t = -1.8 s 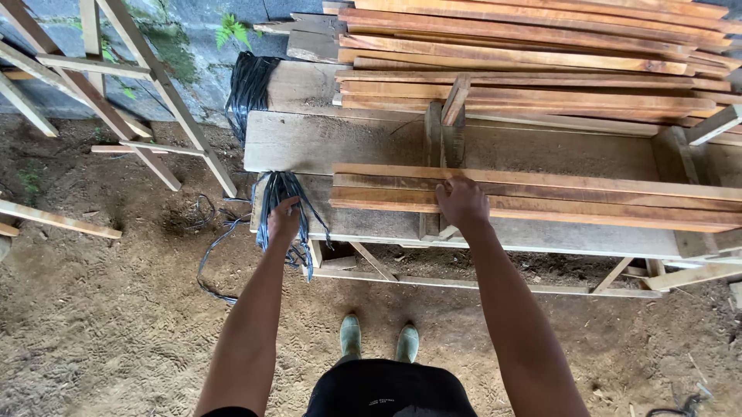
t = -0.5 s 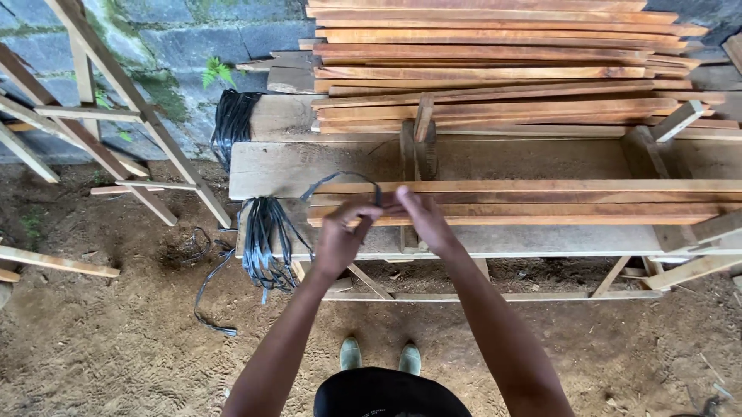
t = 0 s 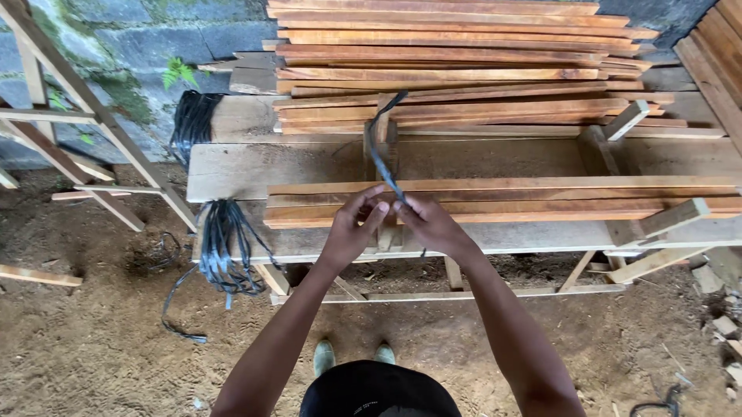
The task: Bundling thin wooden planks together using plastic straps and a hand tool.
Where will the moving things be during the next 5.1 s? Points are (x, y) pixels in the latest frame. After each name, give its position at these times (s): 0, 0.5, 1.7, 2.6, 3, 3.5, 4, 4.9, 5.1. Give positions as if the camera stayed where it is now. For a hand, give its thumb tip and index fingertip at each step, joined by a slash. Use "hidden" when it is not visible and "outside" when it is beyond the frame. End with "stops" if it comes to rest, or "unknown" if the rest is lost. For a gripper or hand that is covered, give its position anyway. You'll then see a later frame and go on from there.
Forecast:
black plastic strap: (388, 180) (398, 189) (418, 135) (464, 135) (458, 131) (461, 151) (446, 191) (458, 184) (457, 186)
left hand: (384, 204)/(385, 188) (369, 178)/(380, 182) (355, 119)/(362, 120) (442, 130)/(448, 131) (417, 138)/(421, 139) (451, 220)/(450, 221) (414, 246)/(411, 233) (426, 242)/(433, 252) (429, 243)/(436, 253)
right hand: (401, 210)/(401, 225) (450, 204)/(442, 207) (516, 153)/(519, 157) (480, 142)/(477, 138) (487, 130)/(483, 126) (473, 149)/(467, 146) (452, 178)/(451, 183) (463, 184)/(463, 190) (465, 192)/(457, 183)

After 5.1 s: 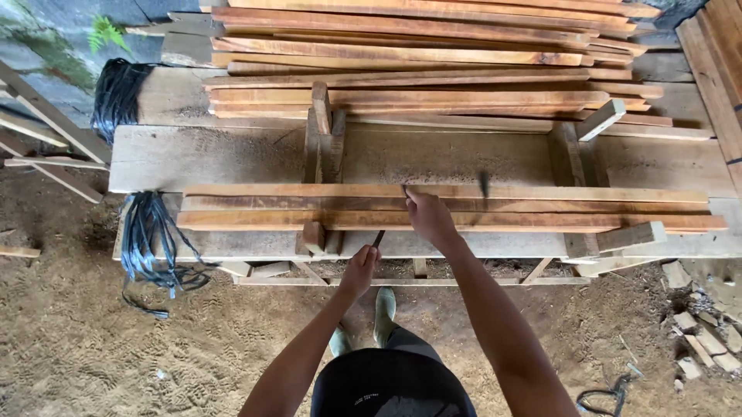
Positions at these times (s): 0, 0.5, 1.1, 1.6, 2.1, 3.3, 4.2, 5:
black plastic strap: (406, 191) (402, 200) (378, 216) (378, 215) (357, 202) (357, 181) (361, 194) (351, 189)
left hand: (373, 248)/(380, 259) (367, 260)/(372, 271) (347, 305)/(342, 313) (350, 242)/(361, 250) (329, 171)/(349, 168) (359, 156)/(361, 149) (369, 172)/(366, 165) (357, 158)/(359, 166)
right hand: (407, 203)/(404, 189) (408, 238)/(405, 216) (382, 231)/(379, 213) (393, 233)/(384, 229) (380, 164)/(372, 160) (392, 147)/(393, 145) (384, 153)/(379, 154) (368, 165)/(362, 160)

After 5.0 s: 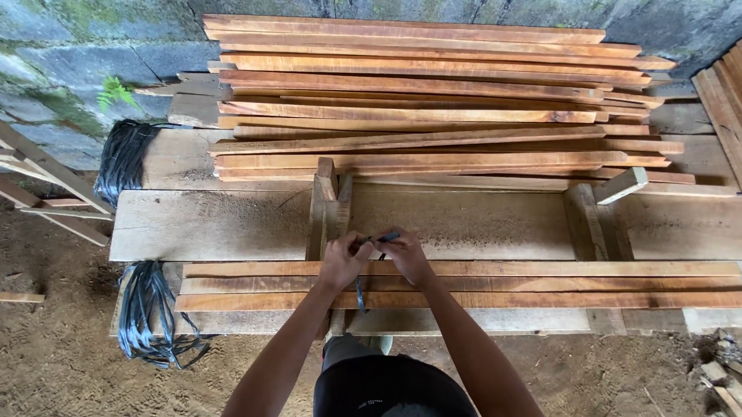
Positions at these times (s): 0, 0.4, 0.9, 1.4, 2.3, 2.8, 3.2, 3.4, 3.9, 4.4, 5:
black plastic strap: (361, 272) (367, 267) (363, 265) (374, 261) (369, 262) (360, 262) (361, 264) (360, 261) (359, 261) (354, 263) (361, 269)
left hand: (366, 242)/(368, 249) (362, 249)/(358, 263) (356, 228)/(358, 238) (367, 237)/(370, 229) (356, 236)/(358, 234) (358, 237)/(360, 239) (355, 241)/(349, 246) (353, 238)/(351, 245) (354, 240)/(352, 246) (355, 237)/(349, 247) (356, 244)/(349, 252)
right hand: (377, 243)/(371, 238) (375, 240)/(368, 231) (379, 239)/(376, 230) (386, 227)/(379, 229) (378, 233)/(375, 230) (373, 236)/(370, 236) (371, 235)/(373, 235) (375, 230)/(374, 235) (374, 229)/(372, 231) (373, 230)/(372, 234) (361, 236)/(360, 236)

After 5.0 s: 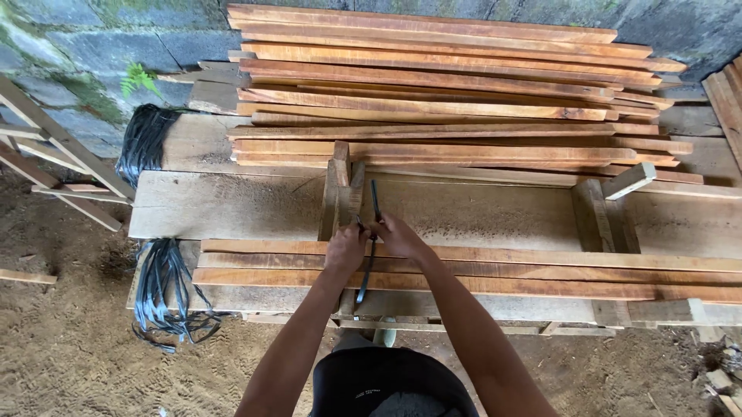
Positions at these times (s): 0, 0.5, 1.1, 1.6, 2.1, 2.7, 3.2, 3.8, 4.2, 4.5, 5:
black plastic strap: (371, 255) (366, 250) (370, 260) (371, 253) (372, 236) (374, 240) (371, 241) (370, 242) (370, 247) (368, 250) (372, 256)
left hand: (366, 231)/(359, 239) (365, 240)/(358, 237) (365, 254)/(357, 245) (364, 247)/(358, 244) (365, 235)/(365, 234) (370, 246)/(368, 248) (358, 240)/(368, 248) (351, 242)/(361, 244) (356, 243)/(367, 259) (354, 248)/(367, 263) (354, 248)/(368, 255)
right hand: (372, 222)/(371, 223) (385, 222)/(393, 222) (359, 241)/(368, 234) (373, 228)/(378, 236) (376, 221)/(382, 236) (384, 225)/(386, 237) (380, 225)/(383, 229) (374, 206)/(373, 214) (380, 206)/(393, 214) (373, 208)/(371, 216) (383, 237)/(385, 228)

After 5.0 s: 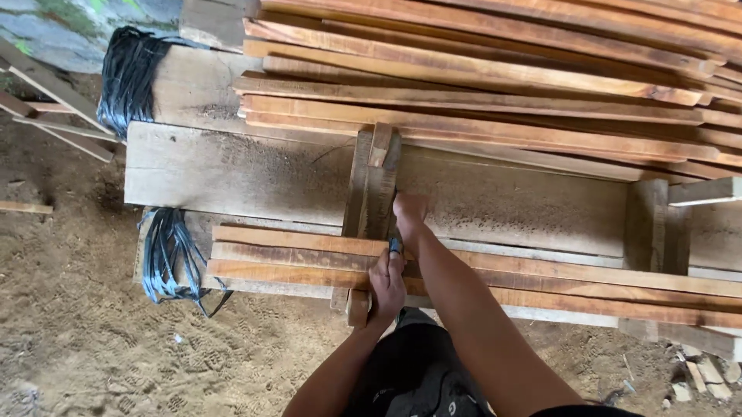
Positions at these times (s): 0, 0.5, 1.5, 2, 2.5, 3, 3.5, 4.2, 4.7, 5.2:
right hand: (405, 216)/(408, 205) (417, 196)/(416, 213) (397, 198)/(396, 214) (415, 193)/(415, 208) (409, 189)/(406, 204) (399, 197)/(397, 209) (411, 185)/(408, 205) (411, 197)/(406, 210) (412, 190)/(407, 201) (415, 187)/(406, 202)

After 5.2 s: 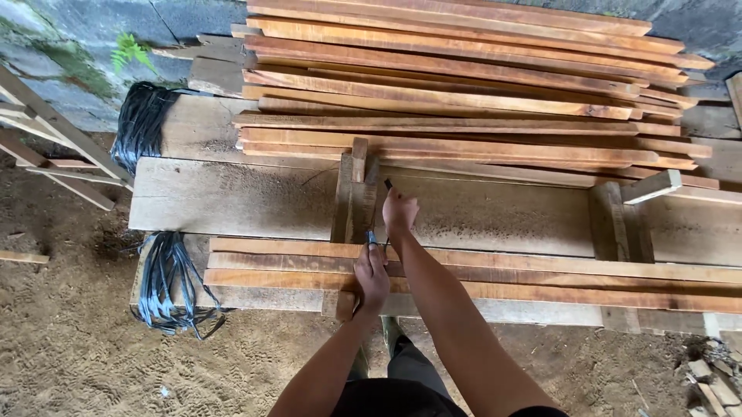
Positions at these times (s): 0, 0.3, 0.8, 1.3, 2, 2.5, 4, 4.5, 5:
left hand: (369, 247)/(383, 261) (368, 244)/(383, 257) (367, 240)/(377, 245) (377, 230)/(377, 227) (370, 201)/(375, 214) (378, 234)/(371, 245) (387, 237)/(384, 231) (381, 237)/(378, 239) (379, 236)/(377, 235)
right hand: (396, 194)/(389, 209) (390, 191)/(388, 204) (378, 200)/(380, 212) (406, 188)/(399, 198) (395, 253)/(389, 240) (384, 257)/(387, 252) (395, 210)/(386, 218) (374, 211)/(379, 193) (382, 242)/(378, 227)

